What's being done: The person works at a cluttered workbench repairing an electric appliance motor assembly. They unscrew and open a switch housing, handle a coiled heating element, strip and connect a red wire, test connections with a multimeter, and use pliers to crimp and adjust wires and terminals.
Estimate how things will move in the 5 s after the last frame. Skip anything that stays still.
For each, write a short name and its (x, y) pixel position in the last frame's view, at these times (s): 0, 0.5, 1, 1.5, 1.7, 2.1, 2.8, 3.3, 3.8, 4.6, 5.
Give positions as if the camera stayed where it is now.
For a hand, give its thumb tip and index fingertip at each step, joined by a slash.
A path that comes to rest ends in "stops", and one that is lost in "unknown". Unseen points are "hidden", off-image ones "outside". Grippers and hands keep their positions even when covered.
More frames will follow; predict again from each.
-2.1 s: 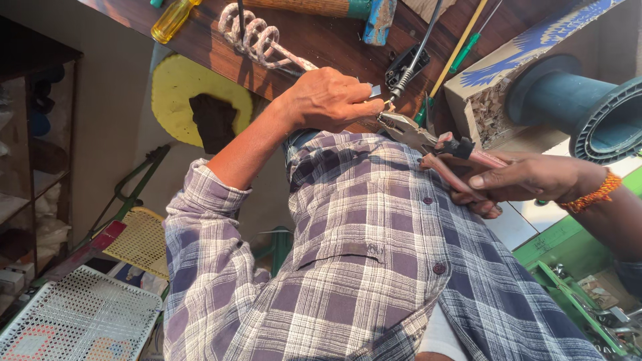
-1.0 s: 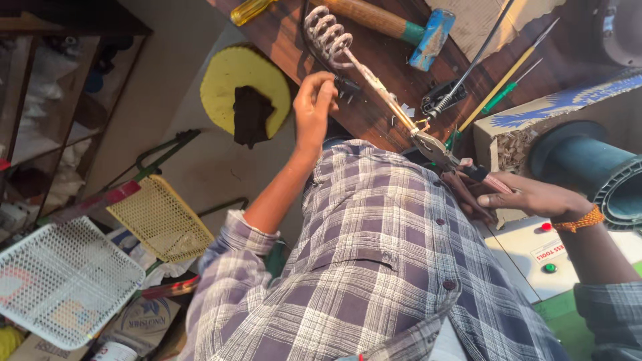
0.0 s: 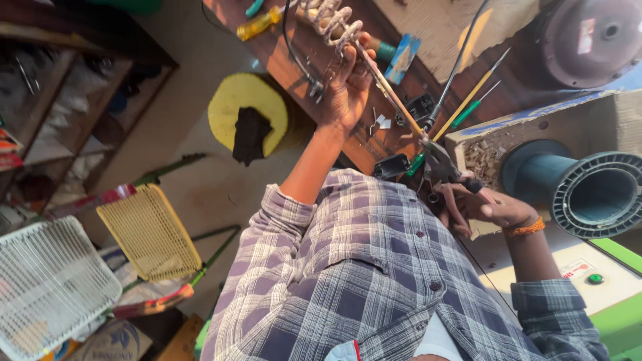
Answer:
coiled immersion heating element: (361, 55) (394, 42) (378, 42) (359, 13) (365, 14) (375, 16) (376, 18) (361, 18) (362, 23) (359, 30) (365, 31)
pink-handled combination pliers: (448, 180) (451, 177) (451, 191) (479, 174) (495, 166) (471, 176) (463, 172) (456, 176) (448, 181) (448, 189) (449, 190)
left hand: (350, 53)/(357, 33) outside/(364, 20) outside/(356, 29) outside outside outside outside outside outside outside outside
right hand: (490, 211)/(438, 191) (492, 210)/(428, 192) (479, 232)/(424, 199) (494, 224)/(462, 178) (493, 222)/(472, 171) (476, 227)/(462, 175) (491, 231)/(449, 170) (491, 232)/(445, 175) (481, 234)/(446, 180) (484, 241)/(442, 191) (482, 239)/(444, 192)

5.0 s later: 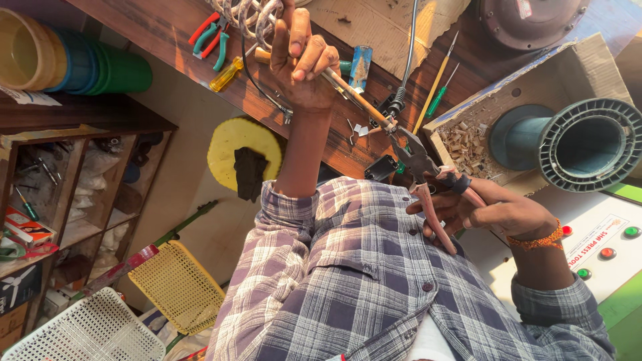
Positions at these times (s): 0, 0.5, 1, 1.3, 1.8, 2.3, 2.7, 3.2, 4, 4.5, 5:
coiled immersion heating element: (306, 55) (304, 61) (302, 59) (296, 59) (295, 63) (296, 63) (296, 68) (298, 68) (296, 77) stops
pink-handled combination pliers: (429, 178) (433, 178) (426, 177) (433, 185) (429, 180) (428, 181) (429, 182) (430, 186) (424, 193) (423, 199) (441, 187)
left hand: (275, 23)/outside (270, 28)/outside (277, 33)/outside (269, 31)/outside (264, 40)/(274, 2) (265, 41)/(274, 3) (266, 43)/(276, 5) (266, 42)/(277, 5) (260, 52)/(278, 15) (253, 52)/(270, 26) (259, 50)/(270, 25)
right hand: (472, 219)/(427, 181) (466, 217)/(423, 190) (469, 218)/(421, 182) (481, 222)/(429, 183) (477, 215)/(428, 179) (476, 221)/(427, 181) (476, 221)/(426, 183) (479, 220)/(427, 184) (464, 216)/(412, 208) (456, 229)/(413, 222) (474, 219)/(428, 213)

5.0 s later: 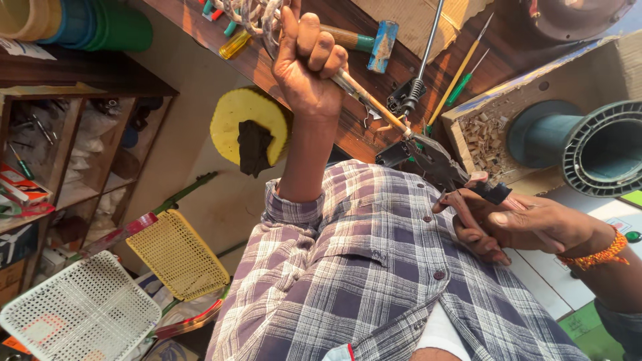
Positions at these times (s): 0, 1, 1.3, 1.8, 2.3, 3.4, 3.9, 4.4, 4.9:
coiled immersion heating element: (313, 55) (325, 51) (322, 43) (310, 44) (288, 46) (357, 41) (328, 32) (325, 22) outside
pink-handled combination pliers: (459, 183) (469, 183) (458, 181) (443, 186) (438, 188) (495, 89) (500, 93) (483, 114) (487, 125)
left hand: (279, 17)/outside (297, 7)/(300, 33) (292, 1)/(296, 33) outside/(283, 25) (238, 7)/outside (348, 23)/(364, 1) (307, 13)/(326, 3) (320, 13)/outside outside
right hand: (493, 220)/(441, 208) (498, 224)/(449, 201) (492, 222)/(430, 201) (488, 236)/(423, 200) (488, 237)/(423, 203) (453, 122)/(473, 85) (477, 121)/(507, 87) (474, 125)/(494, 109) (463, 76)/(460, 60)

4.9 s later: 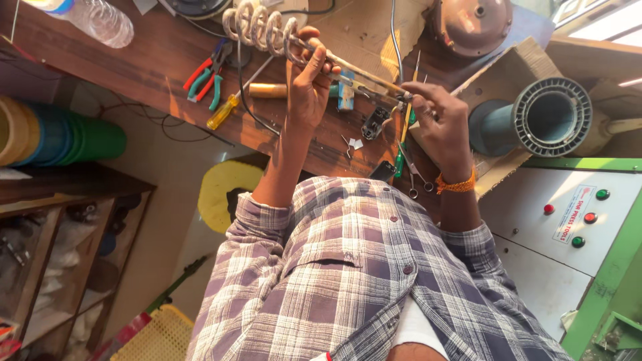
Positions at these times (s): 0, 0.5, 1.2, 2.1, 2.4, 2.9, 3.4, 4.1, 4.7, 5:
coiled immersion heating element: (313, 55) (335, 62) (333, 70) (325, 83) (329, 85) (333, 93) (320, 98) (327, 107) (321, 108) (316, 110)
pink-handled combination pliers: (448, 139) (461, 147) stops
left hand: (320, 50)/(315, 31) (350, 66)/(349, 51) (350, 65)/(348, 51) (325, 73)/(333, 61) (323, 71)/(332, 62) (342, 99)/(352, 87) (355, 120)/(355, 102) (355, 117)/(352, 105) (342, 113)/(337, 103) (328, 111)/(337, 110)
right hand: (415, 99)/(408, 87) (397, 126)/(392, 108) (357, 122)/(368, 104) (383, 81)/(378, 80) (388, 135)/(380, 129) (374, 130)/(363, 126) (379, 130)/(376, 127) (375, 128)/(373, 124) (478, 192)/(497, 169) (469, 184)/(484, 155)

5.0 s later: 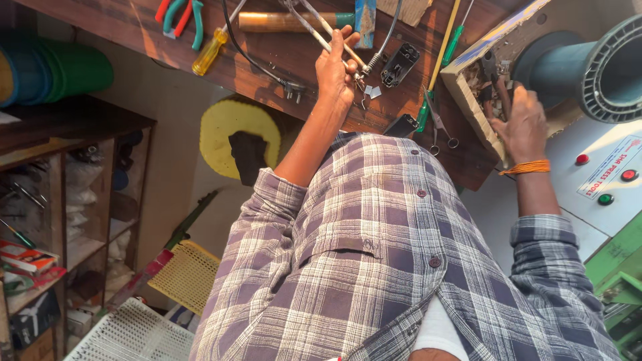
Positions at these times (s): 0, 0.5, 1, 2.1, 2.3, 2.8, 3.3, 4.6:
coiled immersion heating element: (321, 28) (323, 29) (332, 27) (341, 29) (342, 29) (343, 29) (348, 38) (334, 45)
pink-handled combination pliers: (499, 88) (521, 84) (413, 90) (413, 91) (411, 89) (413, 91) (401, 77) (405, 106)
left hand: (336, 30)/(347, 28) (335, 35)/(353, 26) (344, 33)/(363, 24) (350, 36)/(370, 25) (353, 36)/(372, 26) (354, 38)/(374, 29) (346, 37)/(362, 21) (337, 39)/(352, 48)
right hand: (491, 119)/(516, 86) (525, 127)/(521, 107) (444, 156)/(436, 147) (452, 166)/(414, 139) (457, 167)/(416, 140) (459, 165)/(420, 143) (461, 137)/(414, 149) (464, 185)/(419, 164)

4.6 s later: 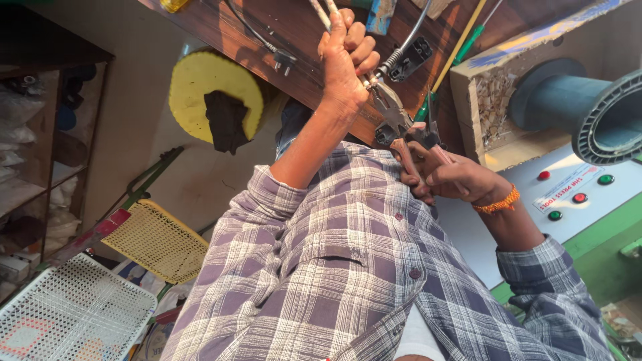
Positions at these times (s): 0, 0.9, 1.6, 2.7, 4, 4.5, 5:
coiled immersion heating element: (329, 18) outside outside outside (299, 18) (301, 19) (305, 18)
pink-handled combination pliers: (406, 132) (408, 119) (401, 128) (465, 107) (525, 165) stops
left hand: (333, 13)/(347, 25) outside/(349, 10) outside outside (360, 38)/(366, 20) (364, 43)/(372, 25) (361, 42)/(371, 25)
right hand: (430, 183)/(393, 156) (419, 169)/(407, 129) (420, 168)/(384, 144) (453, 115)/(464, 104) (415, 80)/(422, 58) (425, 78)/(430, 61) (472, 101)/(464, 109)

